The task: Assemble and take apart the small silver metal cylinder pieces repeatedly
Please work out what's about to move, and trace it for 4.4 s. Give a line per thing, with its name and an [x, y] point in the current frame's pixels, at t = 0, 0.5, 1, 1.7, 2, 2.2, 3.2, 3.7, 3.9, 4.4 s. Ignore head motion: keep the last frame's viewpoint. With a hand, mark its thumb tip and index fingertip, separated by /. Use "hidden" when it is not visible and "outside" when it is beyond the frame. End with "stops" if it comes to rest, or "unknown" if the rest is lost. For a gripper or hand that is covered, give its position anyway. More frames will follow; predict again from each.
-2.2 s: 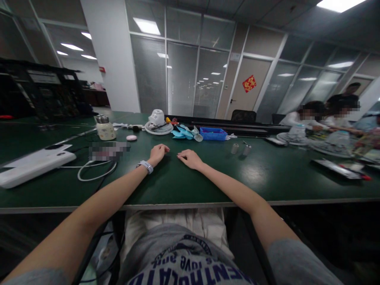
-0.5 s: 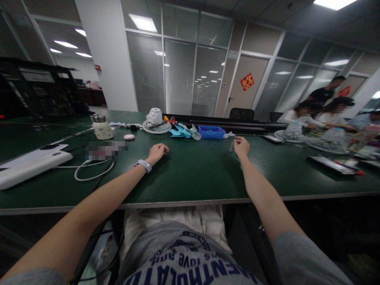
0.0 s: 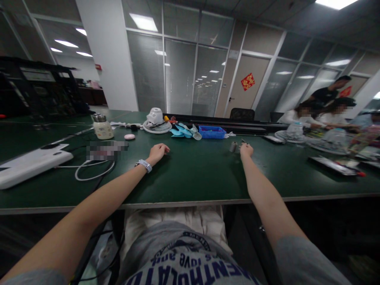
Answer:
silver metal cylinder: [233, 147] [236, 145] [212, 143] [187, 150] [186, 151] [184, 150] [236, 147] stops
small dark metal pin: [235, 142] hidden hidden hidden [180, 147] [179, 146] [172, 154] stops
left hand: [164, 147]/[169, 150] [165, 147]/[169, 150] [165, 148]/[169, 150] [181, 146]/[186, 142] [181, 145]/[182, 144] [180, 143]/[178, 141] [165, 146]/[169, 146] [161, 149]/[166, 149] stops
right hand: [243, 142]/[240, 141] [232, 142]/[235, 145] [207, 143]/[210, 140] [180, 153]/[183, 146] [180, 153]/[180, 147] [180, 153]/[180, 146] [232, 147]/[237, 147] [178, 154]/[175, 147] [173, 159]/[169, 154] [175, 158]/[171, 156]

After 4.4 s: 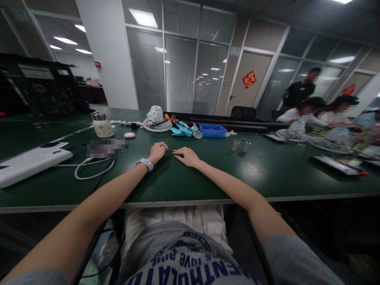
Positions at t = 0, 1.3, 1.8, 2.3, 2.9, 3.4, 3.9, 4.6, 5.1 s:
silver metal cylinder: [235, 146] [235, 146] [235, 146] [235, 146] [217, 141] [184, 149] [182, 149] [235, 144] [233, 145]
small dark metal pin: [172, 153] [237, 139] [236, 139] hidden hidden hidden [174, 146] [174, 152] [174, 152]
left hand: [163, 148]/[168, 150] [163, 149]/[168, 150] [163, 150]/[168, 151] [163, 150]/[168, 151] [165, 150]/[170, 151] [181, 145]/[181, 143] [175, 146]/[173, 142] [172, 144]/[171, 146] [168, 141]/[167, 144]
right hand: [175, 156]/[171, 154] [239, 140]/[236, 138] [238, 140]/[236, 138] [243, 139]/[240, 142] [211, 142]/[216, 138] [177, 153]/[180, 145] [176, 153]/[179, 146] [230, 145]/[237, 145] [203, 144]/[207, 134]

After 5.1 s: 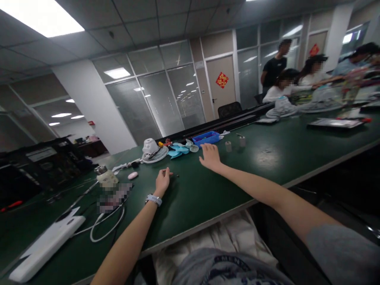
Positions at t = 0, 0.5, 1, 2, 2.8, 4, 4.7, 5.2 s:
silver metal cylinder: [228, 146] [228, 146] hidden [229, 147] [203, 153] [183, 170] [231, 145] [230, 147]
small dark metal pin: [177, 176] [175, 176] [220, 137] hidden hidden [175, 175] [179, 175] [179, 175]
left hand: [168, 168]/[169, 171] [168, 168]/[169, 171] [169, 168]/[169, 171] [170, 170]/[169, 171] [171, 172]/[170, 171] [179, 174]/[178, 174] [170, 170]/[170, 172] [165, 170]/[165, 172]
right hand: [201, 157]/[201, 147] [178, 179]/[174, 178] [223, 138]/[220, 136] [223, 150]/[229, 144] [200, 157]/[202, 154] [179, 176]/[181, 171] [227, 147]/[233, 146] [182, 172]/[179, 166]

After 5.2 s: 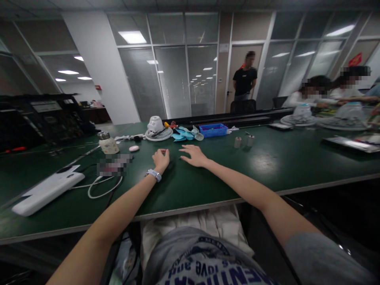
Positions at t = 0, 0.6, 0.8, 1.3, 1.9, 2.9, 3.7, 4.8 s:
silver metal cylinder: [250, 141] [250, 141] [250, 141] hidden hidden [197, 141] [185, 154] [253, 141]
small dark metal pin: [179, 158] [191, 148] [228, 130] [235, 134] [236, 133] hidden [180, 149] [178, 158]
left hand: [167, 150]/[166, 152] [168, 151]/[167, 152] [168, 151]/[167, 152] [168, 151]/[167, 153] [169, 151]/[168, 152] [171, 152]/[170, 152] [181, 146]/[177, 142] [173, 152]/[172, 153]
right hand: [184, 156]/[181, 150] [195, 149]/[190, 147] [230, 132]/[227, 129] [237, 136]/[235, 132] [239, 135]/[238, 132] [192, 146]/[195, 140] [179, 158]/[181, 151] [250, 139]/[254, 137]

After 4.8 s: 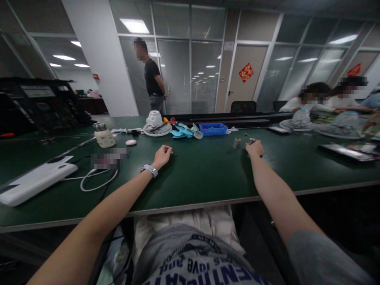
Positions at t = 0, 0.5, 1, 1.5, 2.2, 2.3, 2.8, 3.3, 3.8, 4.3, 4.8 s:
silver metal cylinder: [236, 143] [236, 143] [236, 143] [236, 143] [236, 143] [236, 143] [230, 141] [224, 139] [183, 154] [182, 154] [219, 137]
small dark metal pin: [176, 154] [176, 154] [190, 143] [250, 135] [249, 135] [250, 136] hidden hidden hidden [176, 143] [176, 154]
left hand: [171, 148]/[170, 149] [164, 145]/[163, 147] [165, 145]/[164, 147] [166, 146]/[165, 148] [167, 147]/[165, 148] [167, 147]/[165, 148] [167, 147]/[165, 148] [171, 148]/[168, 148] [182, 148]/[179, 143] [175, 142]/[169, 138] [177, 154]/[173, 149]
right hand: [248, 140]/[253, 139] [180, 155]/[175, 150] [197, 144]/[190, 142] [254, 138]/[250, 133] [252, 138]/[250, 135] [253, 138]/[251, 135] [237, 133]/[246, 128] [219, 141]/[224, 137] [176, 159]/[179, 150] [175, 159]/[178, 152] [214, 138]/[220, 135]

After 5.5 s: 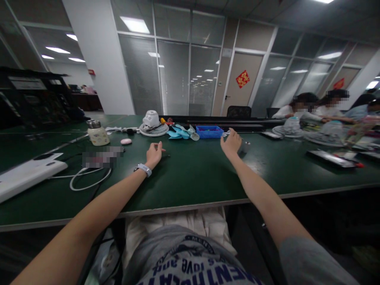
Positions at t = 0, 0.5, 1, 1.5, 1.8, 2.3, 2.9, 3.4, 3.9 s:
silver metal cylinder: [227, 143] [237, 146] stops
small dark metal pin: [169, 155] [169, 155] [172, 159] [176, 153] [234, 136] [237, 137] [236, 138] hidden hidden
right hand: [222, 138]/[230, 129] [171, 160]/[166, 156] [174, 159]/[171, 159] [181, 153]/[177, 151] [236, 138]/[234, 135] [240, 139]/[237, 136] [237, 140]/[238, 137] [236, 146]/[238, 138] [244, 144]/[250, 141]

